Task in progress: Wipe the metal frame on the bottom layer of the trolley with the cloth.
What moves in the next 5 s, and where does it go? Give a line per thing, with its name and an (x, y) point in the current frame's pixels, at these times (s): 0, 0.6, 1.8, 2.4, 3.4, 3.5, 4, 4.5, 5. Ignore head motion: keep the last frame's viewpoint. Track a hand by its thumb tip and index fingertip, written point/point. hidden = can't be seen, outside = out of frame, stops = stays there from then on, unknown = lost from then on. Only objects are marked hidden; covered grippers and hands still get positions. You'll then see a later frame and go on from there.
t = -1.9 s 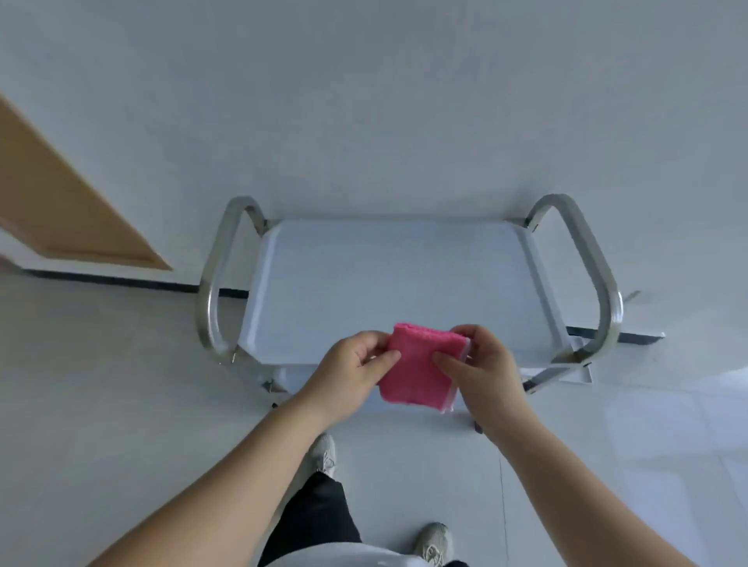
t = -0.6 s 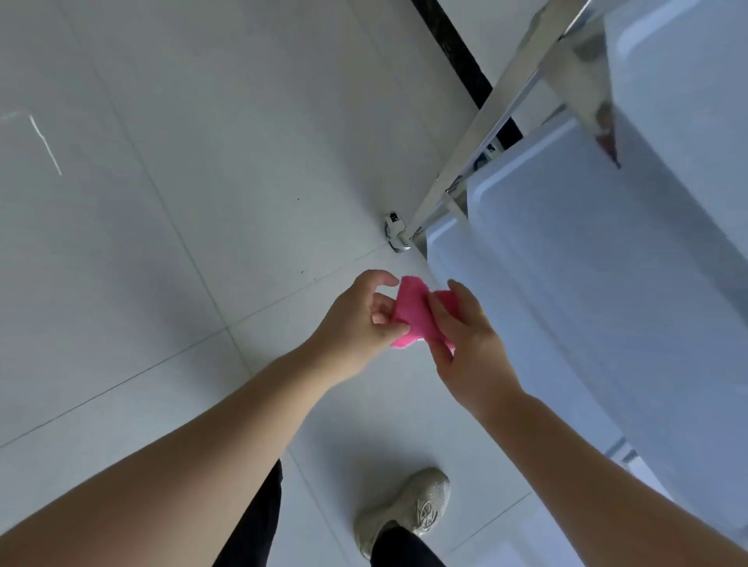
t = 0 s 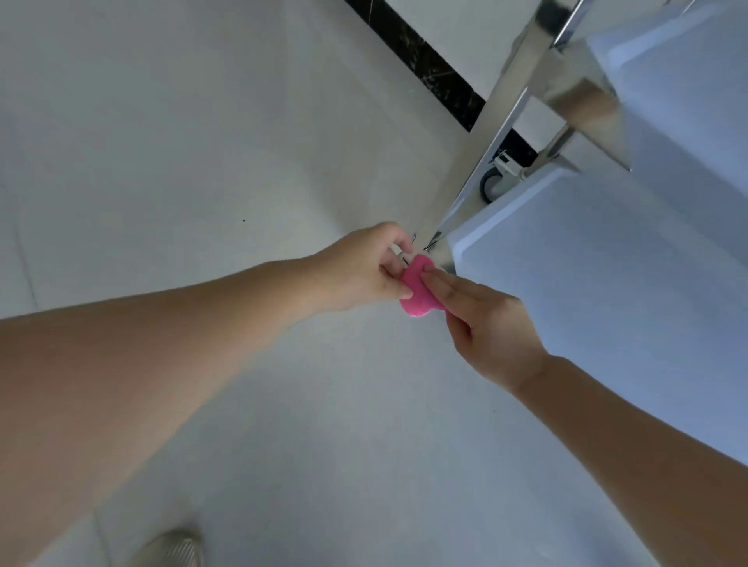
pink cloth: (420, 289) (408, 267) (478, 326) (521, 371) (576, 427) (578, 432) (606, 462) (650, 510) outside
left hand: (409, 294)/(413, 259) (436, 210)/(436, 173) (405, 287)/(414, 277) (480, 318)/(499, 307) (544, 367)/(570, 362) (547, 371)/(574, 366) (578, 393)/(604, 392) (596, 424)/(621, 426) (656, 500)/(707, 500)
right hand: (453, 302)/(421, 275) (437, 286)/(414, 268) (499, 354)/(483, 327) (542, 399)/(522, 375) (599, 456)/(573, 418) (603, 463)/(578, 424) (636, 500)/(609, 459) (687, 553)/(650, 509) outside

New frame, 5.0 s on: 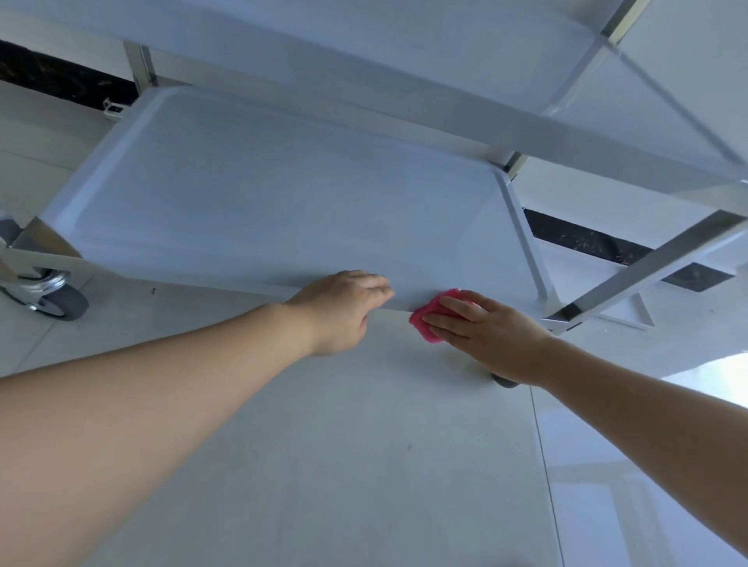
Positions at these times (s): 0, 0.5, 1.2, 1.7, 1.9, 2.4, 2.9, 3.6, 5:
pink cloth: (436, 316) (470, 322) (549, 332) (493, 342) (500, 334) (590, 376) (645, 323) (712, 251) (596, 307)
left hand: (370, 304)/(397, 276) (395, 319)/(419, 290) (428, 327)/(452, 303) (471, 316)/(478, 288) (484, 320)/(488, 311) (599, 336)/(619, 325) (607, 317)/(619, 311) (689, 229)/(713, 226) (552, 283)/(589, 297)
right hand: (477, 339)/(444, 313) (520, 357)/(474, 323) (577, 360)/(545, 337) (532, 358)/(496, 341) (539, 337)/(502, 325) (581, 351)/(583, 310) (672, 304)/(676, 303) (732, 238)/outside (578, 309)/(593, 296)

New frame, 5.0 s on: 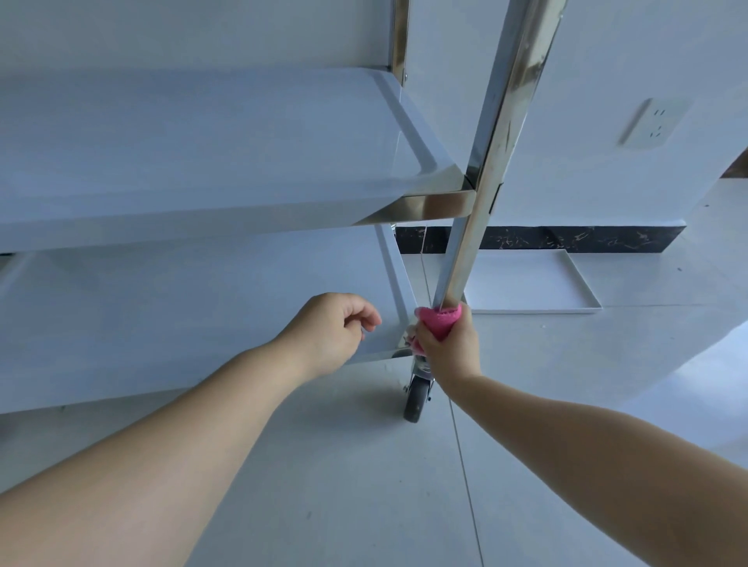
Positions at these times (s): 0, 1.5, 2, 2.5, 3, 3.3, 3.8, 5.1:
pink cloth: (437, 323) (553, 260) (551, 278) (572, 274) (631, 229) (604, 204) (539, 194) (406, 157)
left hand: (348, 320)/(378, 326) (475, 283)/(459, 282) (440, 379)/(435, 370) (493, 424)/(481, 434) (501, 292)/(485, 283) (470, 281)/(462, 275) (440, 280)/(439, 276) (399, 306)/(387, 279)
right hand: (420, 330)/(431, 313) (558, 240)/(550, 243) (565, 250)/(527, 253) (579, 241)/(567, 245) (647, 201)/(638, 209) (634, 173)/(599, 179) (553, 171)/(542, 174) (393, 153)/(396, 144)

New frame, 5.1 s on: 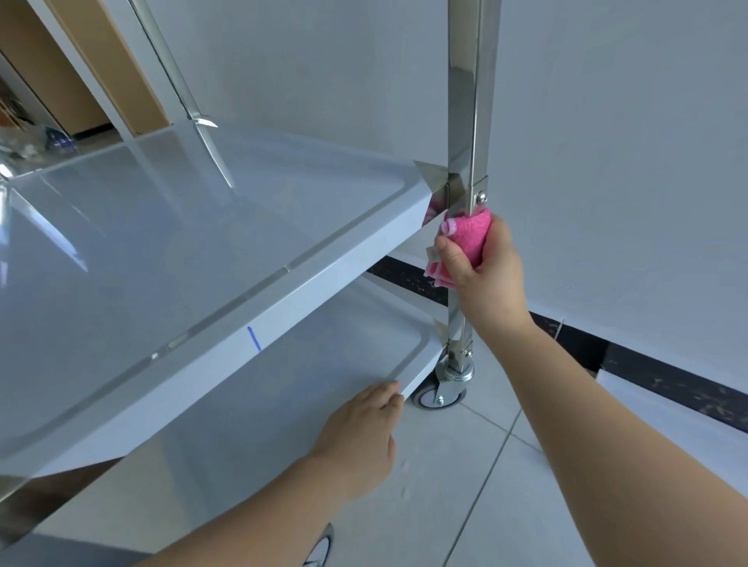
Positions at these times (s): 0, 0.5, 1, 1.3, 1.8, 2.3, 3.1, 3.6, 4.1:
pink cloth: (463, 243) (459, 302) (457, 315) (461, 230) (488, 329) (423, 393) (458, 380) (449, 357) (416, 395)
left hand: (392, 417)/(406, 376) (382, 419)/(403, 375) (384, 424)/(402, 378) (389, 420)/(404, 374) (406, 465)/(426, 416) outside outside outside/(268, 556) outside/(272, 557)
right hand: (442, 236)/(457, 223) (440, 303)/(454, 288) (443, 310)/(451, 303) (439, 214)/(461, 205) (478, 327)/(474, 309) (418, 388)/(417, 376) (462, 396)/(444, 367) (451, 370)/(441, 351) (409, 406)/(422, 367)

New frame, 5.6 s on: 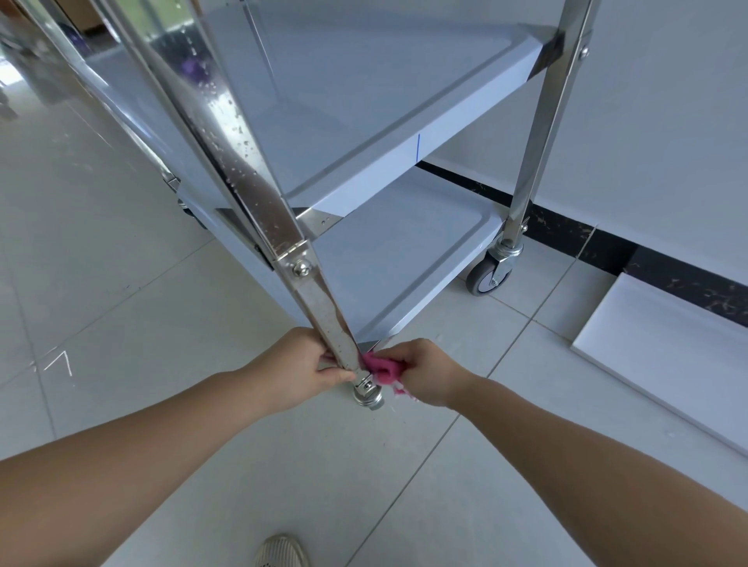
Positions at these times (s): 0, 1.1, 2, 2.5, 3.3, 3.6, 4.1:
pink cloth: (385, 369) (666, 188) outside outside (391, 329) (290, 365) (330, 363)
three-tier metal trolley: (339, 117) (339, 117) (315, 6) (266, 94) outside outside (48, 235)
left hand: (357, 371)/(361, 371) (563, 325)/(568, 325) outside outside unknown
right hand: (381, 376)/(361, 363) (693, 200)/(669, 154) outside outside (416, 305)/(389, 290) (321, 348)/(237, 335) (349, 355)/(294, 325)

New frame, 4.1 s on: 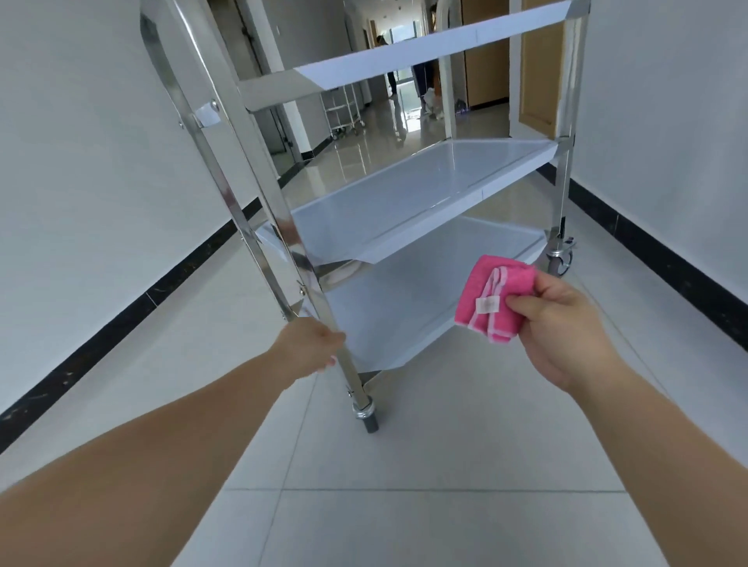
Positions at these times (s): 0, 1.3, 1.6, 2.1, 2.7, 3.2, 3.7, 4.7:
pink cloth: (494, 298) (511, 299) (565, 281) (573, 252) (557, 241) (546, 253) (529, 265) (515, 280)
left hand: (342, 337)/(337, 355) (468, 315)/(478, 302) (491, 301)/(496, 284) (514, 285)/(509, 258) (501, 293)/(508, 267) (496, 293)/(511, 269) (498, 296)/(516, 285) (452, 327)/(454, 297)
right hand: (504, 304)/(490, 272) (523, 302)/(508, 303) (576, 284)/(560, 288) (577, 257)/(570, 257) (559, 250)/(549, 244) (547, 259)/(541, 250) (529, 269)/(521, 257) (512, 279)/(505, 274)

